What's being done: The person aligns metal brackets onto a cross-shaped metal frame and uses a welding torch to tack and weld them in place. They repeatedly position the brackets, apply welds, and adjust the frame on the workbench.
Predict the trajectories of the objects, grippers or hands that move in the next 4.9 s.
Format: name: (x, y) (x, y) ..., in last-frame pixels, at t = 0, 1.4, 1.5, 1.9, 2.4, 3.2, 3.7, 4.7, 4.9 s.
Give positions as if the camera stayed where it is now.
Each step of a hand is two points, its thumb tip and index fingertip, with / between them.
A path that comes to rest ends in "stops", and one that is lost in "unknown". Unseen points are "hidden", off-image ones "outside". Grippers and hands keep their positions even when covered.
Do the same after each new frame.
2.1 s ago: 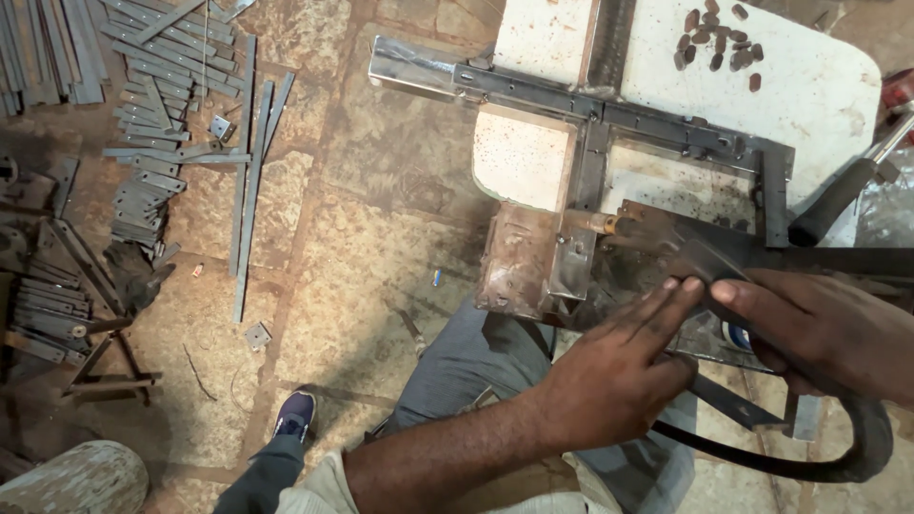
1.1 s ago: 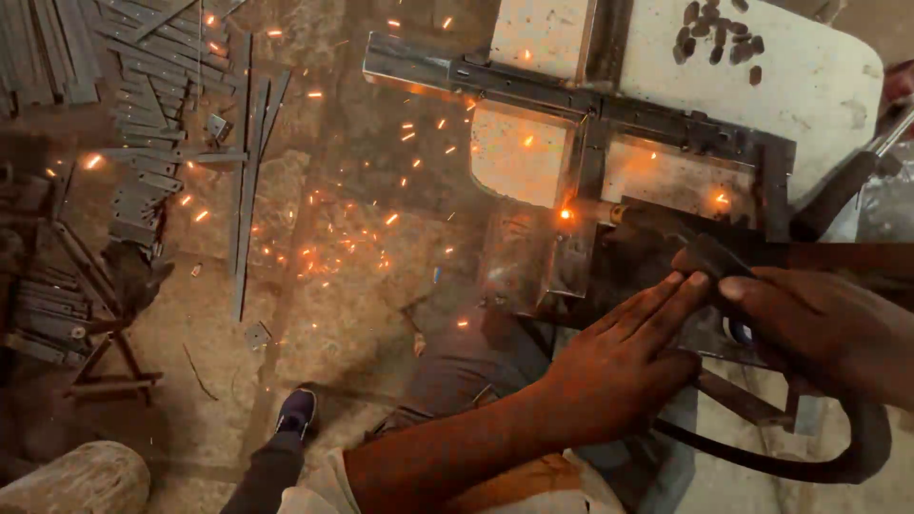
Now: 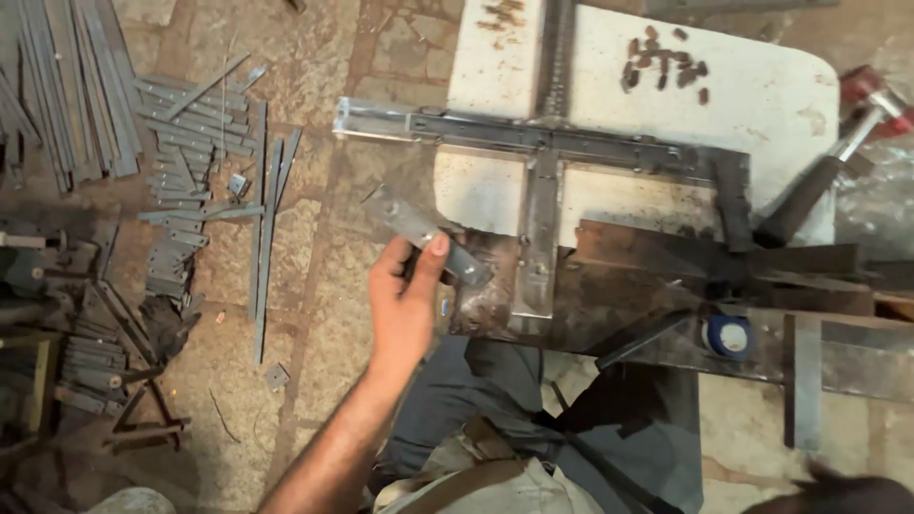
MIG welding torch: hidden hidden outside (913, 121) (799, 94) stops
flat slotted metal bracket: (426, 236) (379, 225) (380, 229) (379, 235) (408, 217) (396, 248) (390, 247) (459, 210) (454, 139)
left hand: (442, 243)/(449, 249) (398, 233)/(402, 230) (400, 235)/(406, 232) (393, 238)/(399, 239) (422, 221)/(431, 228) (402, 242)/(410, 238) (397, 244)/(407, 245) (478, 209)/(481, 211) (473, 158)/(472, 164)

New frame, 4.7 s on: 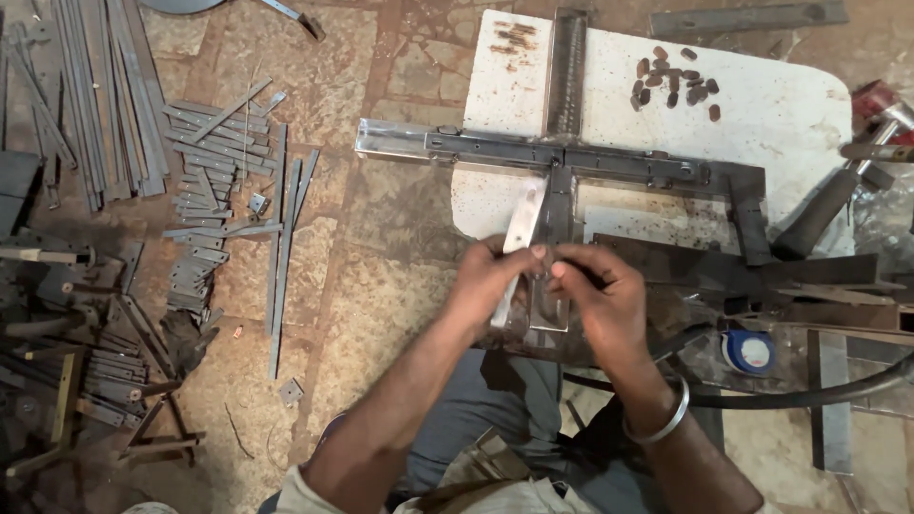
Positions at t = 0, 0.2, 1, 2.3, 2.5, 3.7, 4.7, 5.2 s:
MIG welding torch: (888, 153) (888, 153) (888, 153) (888, 153) (888, 153) hidden outside outside
flat slotted metal bracket: (517, 246) (516, 177) (537, 170) (538, 173) (538, 172) (456, 160) (459, 197) (477, 140)
left hand: (536, 247)/(537, 247) (534, 197)/(532, 201) (548, 193)/(532, 195) (545, 193)/(539, 194) (546, 194)/(539, 194) (462, 153)/(457, 159) (460, 187)/(465, 203) (483, 140)/(483, 141)
right hand: (560, 268)/(559, 253) (594, 274)/(598, 252) (617, 374)/(615, 365) (627, 391)/(620, 382) (626, 391)/(619, 383) unknown

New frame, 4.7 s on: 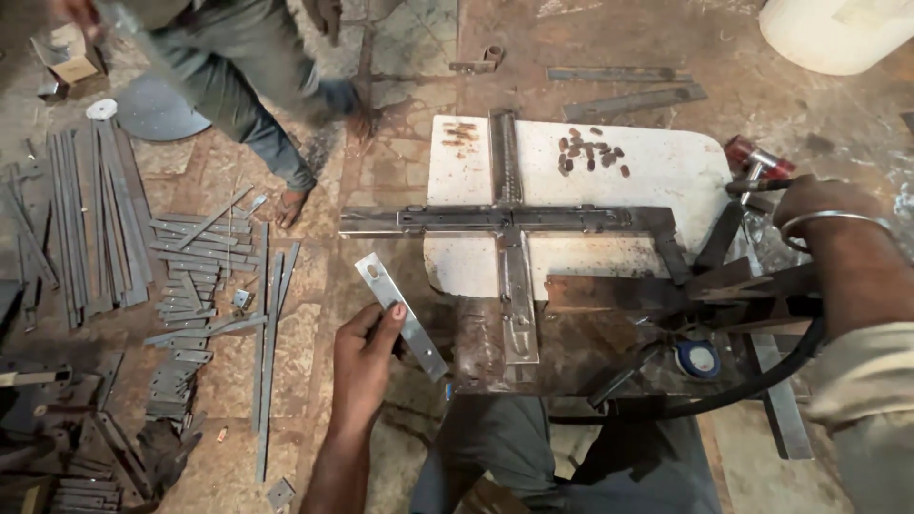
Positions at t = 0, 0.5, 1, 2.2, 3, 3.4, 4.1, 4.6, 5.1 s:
MIG welding torch: (803, 197) (802, 268) (801, 346) (716, 413) (707, 413) (622, 365) (569, 343) (572, 347) (662, 396)
flat slotted metal bracket: (401, 317) (410, 269) (458, 217) (480, 221) (484, 222) (491, 221) (492, 220) (488, 220) (398, 255)
left hand: (400, 309)/(408, 320) (413, 269)/(415, 269) (462, 220)/(445, 221) (483, 233)/(470, 227) (487, 235)/(477, 227) (488, 234)/(486, 217) (487, 237)/(490, 217) (484, 235)/(486, 217) (414, 249)/(418, 242)

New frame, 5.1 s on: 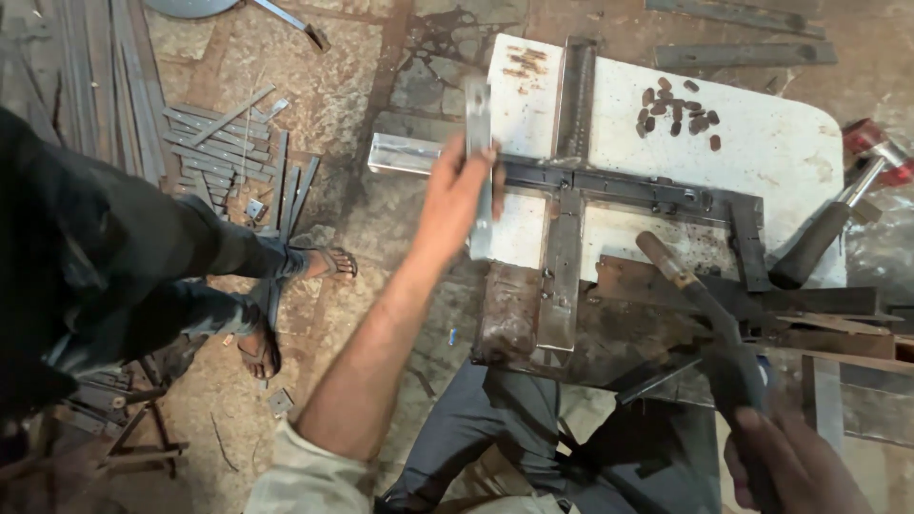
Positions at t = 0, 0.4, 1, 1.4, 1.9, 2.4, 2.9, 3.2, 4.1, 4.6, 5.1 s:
MIG welding torch: (733, 374) (731, 409) (718, 420) (718, 422) (719, 421) (722, 414) (720, 415) (721, 417) (686, 362) (637, 315) (631, 310)
flat slotted metal bracket: (480, 164) (527, 187) (533, 188) (534, 188) (518, 168) (592, 143) (596, 152) (596, 152) (604, 152) (607, 155) (612, 156)
left hand: (501, 160)/(505, 153) (553, 212)/(536, 213) (552, 213)/(541, 211) (554, 214)/(541, 210) (527, 162)/(523, 179) (594, 161)/(582, 147) (597, 168)/(587, 158) (596, 168)/(588, 154) (599, 168)/(594, 161) (598, 173)/(599, 158) (601, 176)/(601, 160)
right hand: (743, 415)/(736, 400) (743, 451)/(731, 430) (731, 452)/(712, 430) (733, 452)/(710, 434) (732, 457)/(711, 428) (738, 452)/(714, 421) (737, 454)/(715, 419) (738, 445)/(715, 429) (702, 425)/(700, 394) (643, 341)/(652, 330) (632, 331)/(648, 350)

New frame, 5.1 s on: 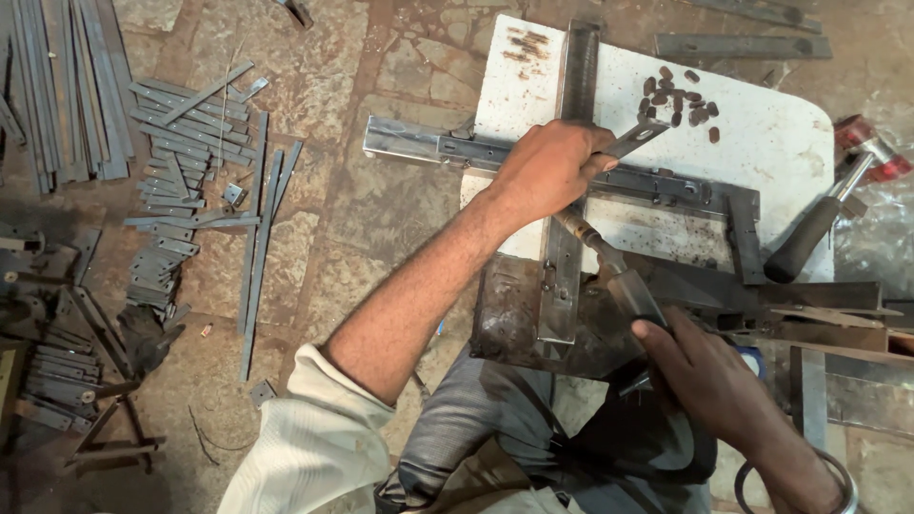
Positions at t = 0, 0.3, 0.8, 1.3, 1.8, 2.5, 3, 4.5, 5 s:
MIG welding torch: (636, 300) (635, 302) (671, 307) (669, 315) (747, 296) (703, 233) (696, 239) (701, 237) (697, 248)
flat slotted metal bracket: (626, 143) (621, 145) (622, 141) (622, 141) (610, 135) (740, 289) (723, 286) (724, 286) (717, 291)
left hand: (614, 164)/(613, 147) (606, 165)/(613, 144) (612, 161)/(612, 149) (611, 161)/(610, 148) (606, 155)/(604, 139) (733, 335)/(718, 279) (719, 326)/(677, 258) stops
right hand: (638, 321)/(650, 339) (638, 329)/(647, 344) (677, 333)/(670, 330) (680, 341)/(676, 344) (764, 335)/(757, 353) (748, 261)/(748, 289) (730, 262)/(744, 295) (737, 263)/(749, 292) (737, 266)/(756, 306)

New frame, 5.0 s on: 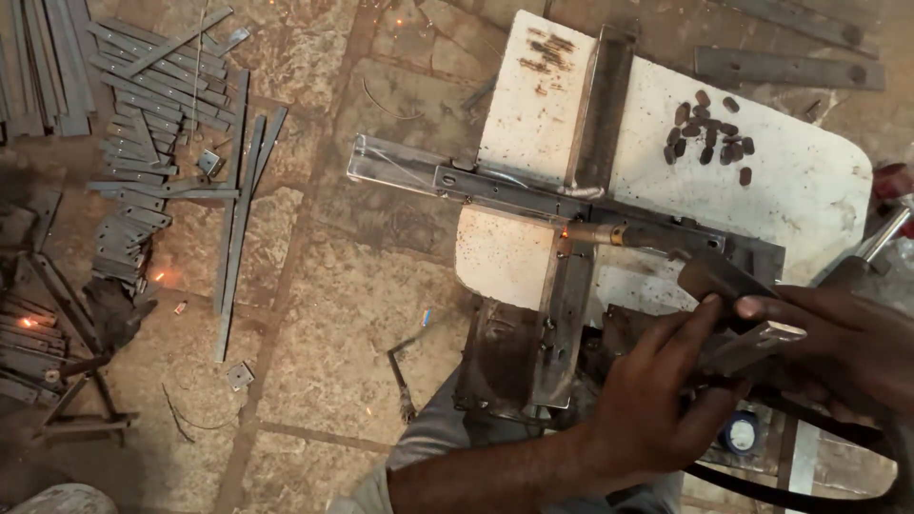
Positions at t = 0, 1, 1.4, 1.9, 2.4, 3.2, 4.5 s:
MIG welding torch: (717, 280) (729, 280) (744, 306) (698, 371) (686, 367) stops
flat slotted metal bracket: (745, 350) (755, 352) (758, 388) (690, 439) (673, 438) (667, 438) (670, 432)
left hand: (738, 390)/(706, 298) (737, 396)/(709, 306) (748, 430)/(724, 329) (682, 479)/(677, 389) (670, 476)/(662, 378) (663, 469)/(660, 380) (667, 463)/(664, 373)
right hand: (751, 298)/(758, 337) (761, 311)/(755, 329) (779, 338)/(766, 353) (720, 435)/(716, 387) (699, 417)/(701, 383) (692, 411)/(702, 377) (699, 406)/(700, 389)

